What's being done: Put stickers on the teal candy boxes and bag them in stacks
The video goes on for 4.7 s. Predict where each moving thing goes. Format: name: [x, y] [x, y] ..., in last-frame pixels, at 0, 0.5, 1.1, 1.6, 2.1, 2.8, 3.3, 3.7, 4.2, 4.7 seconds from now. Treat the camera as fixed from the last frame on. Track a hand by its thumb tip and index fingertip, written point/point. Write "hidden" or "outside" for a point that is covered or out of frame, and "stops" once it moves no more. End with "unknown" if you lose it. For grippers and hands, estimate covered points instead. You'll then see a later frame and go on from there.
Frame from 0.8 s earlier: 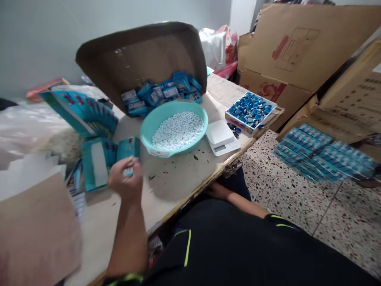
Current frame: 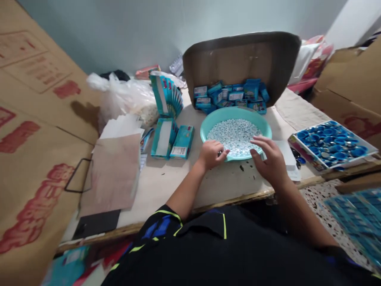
teal basin of candies: [235, 133] [229, 150] [231, 150] [229, 152] [226, 152] [231, 149] [230, 149] [231, 150] [230, 148] [231, 147]
stack of open teal boxes: [164, 137] [164, 137] [165, 138] [161, 116] [181, 117] stops
single teal candy box: [182, 141] [182, 141] [182, 141] [182, 141] [181, 139] [164, 172] [156, 181] [159, 177] [180, 176] [179, 177]
left hand: [229, 151]/[222, 156] [221, 176]/[214, 180] [171, 153]/[169, 156] [164, 133]/[165, 135] [186, 139]/[181, 132] [156, 178]/[154, 168] [192, 171]/[192, 163] [175, 175]/[167, 170] [176, 167]/[174, 162] [174, 168]/[175, 166]
right hand: [253, 149]/[248, 142] [227, 170]/[229, 165] [228, 165]/[227, 166] [226, 164]/[225, 164] [225, 162]/[225, 161] [226, 170]/[227, 165] [228, 167]/[230, 167] [229, 167]/[231, 167] [228, 166]/[228, 166] [229, 166]/[228, 164]

